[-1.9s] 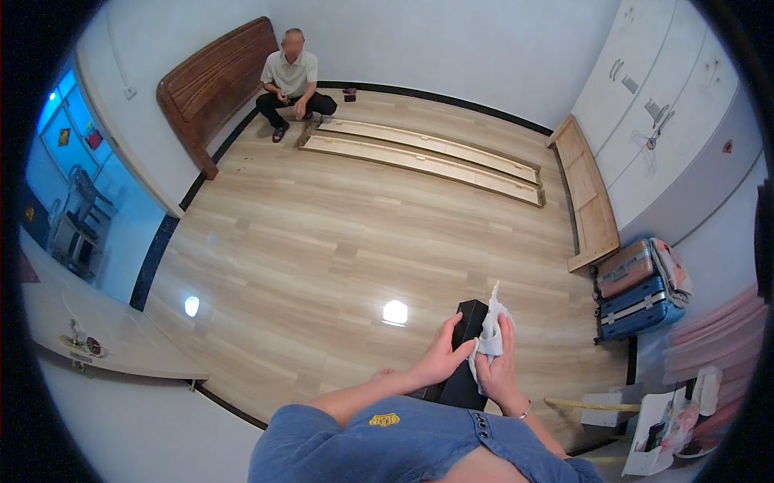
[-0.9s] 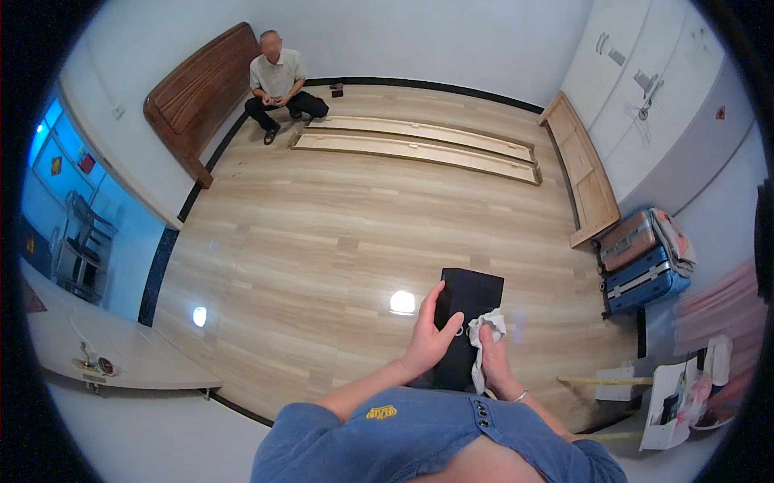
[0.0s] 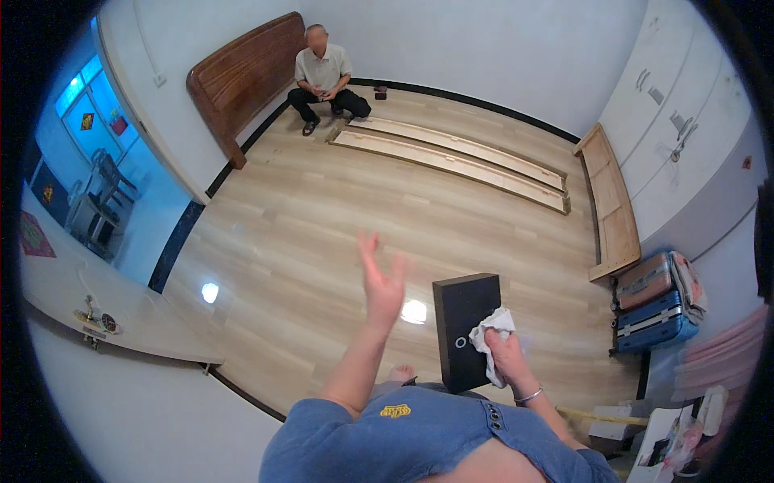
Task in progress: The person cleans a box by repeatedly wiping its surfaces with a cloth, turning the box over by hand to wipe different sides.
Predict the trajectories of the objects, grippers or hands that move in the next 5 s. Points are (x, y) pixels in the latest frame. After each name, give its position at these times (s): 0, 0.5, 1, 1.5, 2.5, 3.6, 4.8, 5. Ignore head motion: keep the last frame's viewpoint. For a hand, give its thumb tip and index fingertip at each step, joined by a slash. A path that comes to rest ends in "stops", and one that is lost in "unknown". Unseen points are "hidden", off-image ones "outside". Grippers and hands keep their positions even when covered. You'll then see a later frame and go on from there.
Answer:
black iQOO box: (467, 331) (463, 331) (468, 338) (469, 338) (468, 339) (468, 349) (490, 357) (490, 353)
white cloth: (492, 333) (491, 334) (488, 344) (490, 346) (489, 345) (492, 322) (519, 330) (505, 352)
left hand: (405, 260)/(374, 237) (450, 290)/(455, 285) (458, 290)/(461, 287) (464, 288)/(467, 288) (462, 289)/(463, 289) (472, 291)/(474, 299) (502, 303)/(501, 306) (497, 302)/(499, 304)
right hand: (486, 332)/(481, 328) (480, 339)/(478, 327) (481, 342)/(476, 335) (481, 342)/(479, 333) (483, 340)/(475, 339) (480, 328)/(487, 322) (521, 321)/(507, 321) (506, 345)/(497, 340)

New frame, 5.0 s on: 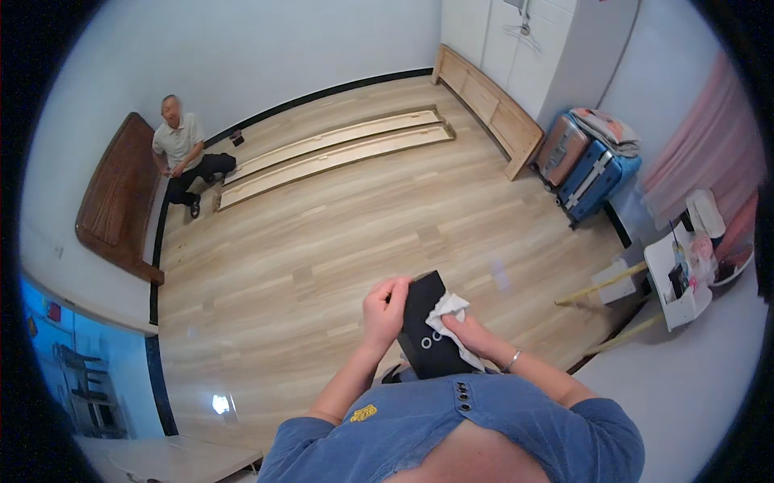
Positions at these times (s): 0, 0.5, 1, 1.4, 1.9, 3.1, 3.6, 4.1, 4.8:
black iQOO box: (433, 327) (441, 320) (434, 313) (437, 287) (427, 312) (415, 312) (409, 298) (423, 328) (408, 293)
white cloth: (449, 316) (454, 302) (479, 285) (478, 270) (458, 274) (432, 267) (401, 299) (406, 277) (453, 297)
left hand: (406, 283)/(412, 283) (420, 287)/(421, 266) (381, 296)/(374, 274) (402, 293)/(372, 260) (419, 316)/(395, 269) (403, 320)/(382, 304) (388, 314)/(378, 299) (402, 326)/(395, 310) (388, 300)/(393, 289)
right hand: (444, 312)/(436, 309) (451, 311)/(447, 301) (471, 295)/(469, 270) (472, 272)/(473, 253) (455, 283)/(454, 263) (423, 268)/(416, 267) (406, 337)/(402, 303) (401, 290)/(408, 266) (445, 286)/(431, 286)

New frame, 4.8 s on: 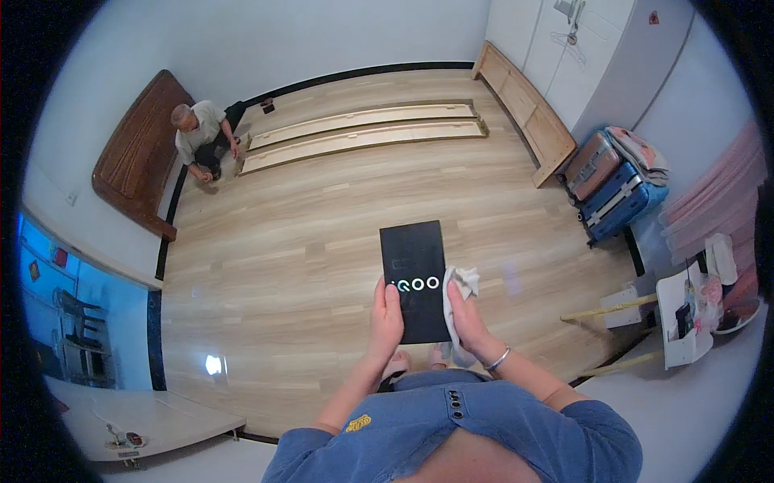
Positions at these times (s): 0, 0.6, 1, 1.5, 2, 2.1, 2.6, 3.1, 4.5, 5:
black iQOO box: (415, 283) (452, 291) (465, 321) (439, 300) (445, 299) (443, 297) (423, 289) (398, 277) (362, 326) (420, 341)
white cloth: (461, 293) (467, 266) (471, 247) (400, 305) (479, 312) (479, 283) (461, 285) (442, 286) (376, 296) (418, 285)
left hand: (393, 287)/(400, 276) (429, 286)/(435, 281) (441, 311)/(446, 303) (417, 298)/(404, 298) (422, 294)/(413, 291) (420, 293)/(411, 288) (403, 291)/(401, 285) (386, 281)/(373, 268) (359, 327)/(339, 315) (414, 339)/(403, 309)
right hand: (454, 281)/(440, 279) (467, 279)/(443, 280) (496, 242)/(471, 238) (434, 291)/(416, 297) (466, 271)/(440, 272) (476, 257)/(445, 258) (455, 271)/(431, 283) (426, 286)/(418, 284) (374, 328)/(372, 318) (410, 298)/(416, 283)

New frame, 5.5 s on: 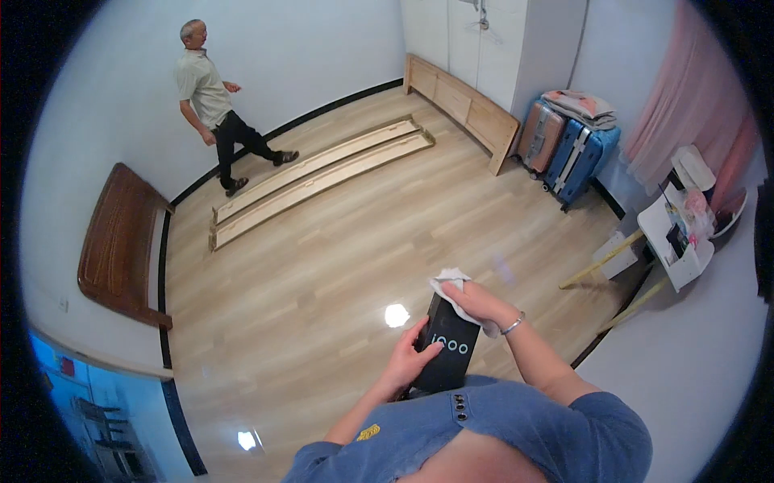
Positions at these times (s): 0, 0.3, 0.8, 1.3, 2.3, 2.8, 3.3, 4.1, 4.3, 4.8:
black iQOO box: (446, 343) (459, 333) (470, 315) (428, 309) (310, 407) (303, 402) (310, 392) (311, 396) (315, 395) (304, 381)
white cloth: (453, 287) (482, 282) (499, 271) (458, 297) (351, 370) (352, 381) (369, 379) (370, 371) (374, 360) (338, 389)
left hand: (440, 347)/(428, 322) (450, 336)/(437, 308) (465, 318)/(447, 293) (429, 318)/(393, 305) (275, 413)/(259, 400) (267, 415)/(252, 400) (271, 403)/(260, 381) (273, 421)/(275, 391) (281, 429)/(276, 397) (289, 421)/(274, 390)
right hand: (445, 288)/(448, 290) (477, 277)/(466, 283) (507, 262)/(481, 264) (446, 298)/(436, 301) (334, 367)/(336, 368) (337, 374)/(333, 372) (357, 370)/(355, 363) (365, 356)/(354, 356) (368, 357)/(356, 347) (324, 386)/(319, 381)

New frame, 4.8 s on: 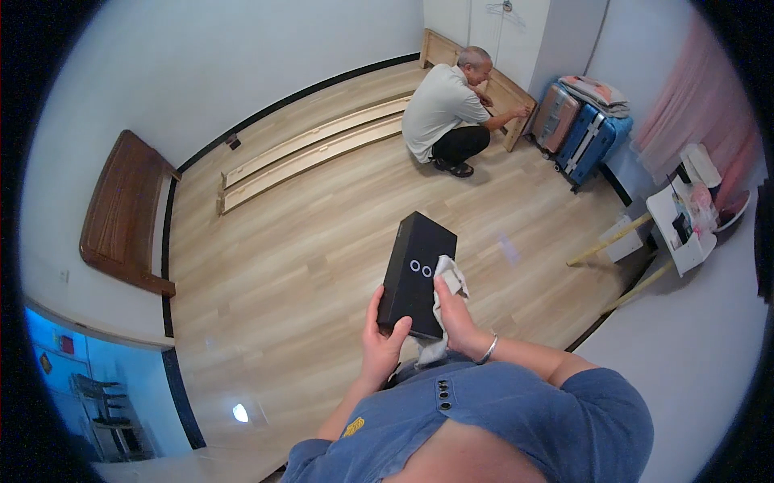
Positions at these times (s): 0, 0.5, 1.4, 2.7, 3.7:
black iQOO box: (418, 273) (383, 269) (458, 281) (389, 308) (398, 299)
white cloth: (449, 284) (411, 280) (462, 223) (403, 258) (422, 264)
left hand: (408, 319)/(383, 288) (386, 313)/(356, 291) (449, 303)/(427, 283) (353, 305)/(343, 281) (365, 279)/(355, 262)
right hand: (438, 278)/(421, 283) (402, 316)/(398, 291) (455, 223)/(447, 227) (394, 272)/(402, 255) (403, 288)/(398, 264)

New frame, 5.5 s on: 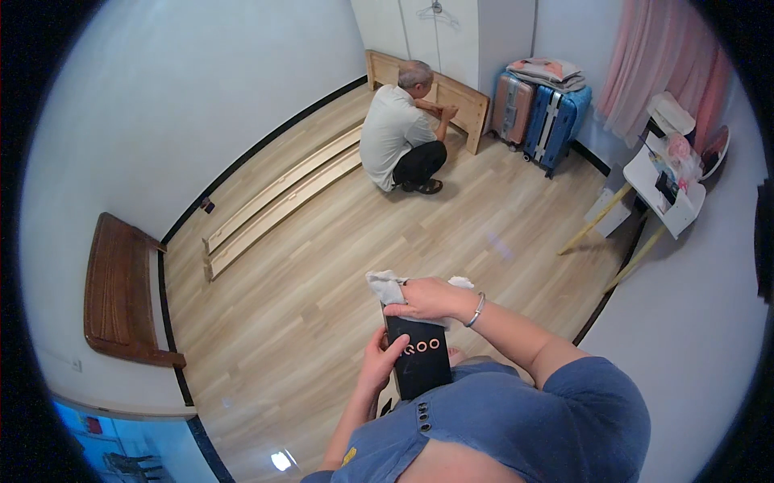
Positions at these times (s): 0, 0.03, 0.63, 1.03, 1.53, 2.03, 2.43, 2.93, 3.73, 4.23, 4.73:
black iQOO box: (418, 348) (419, 348) (415, 358) (421, 361) (418, 369) (384, 384) (336, 388) (353, 402) (336, 369) (364, 360) (318, 366)
white cloth: (391, 290) (389, 291) (381, 293) (394, 292) (385, 303) (373, 318) (359, 367) (349, 376) (375, 316) (368, 293) (344, 350)
left hand: (404, 339)/(397, 328) (405, 339)/(398, 327) (404, 347)/(399, 335) (412, 350)/(406, 336) (409, 358)/(402, 342) (370, 378)/(365, 368) (316, 387)/(318, 381) (304, 395)/(296, 377) (298, 382)/(282, 369) (342, 386)/(333, 368) (301, 381)/(294, 370)
right hand: (388, 312)/(395, 298) (386, 314)/(393, 299) (376, 315)/(401, 310) (388, 313)/(414, 315) (381, 324)/(406, 321) (368, 331)/(374, 322) (346, 383)/(351, 363) (356, 398)/(358, 378) (366, 327)/(368, 314) (361, 302)/(359, 303) (337, 367)/(339, 349)

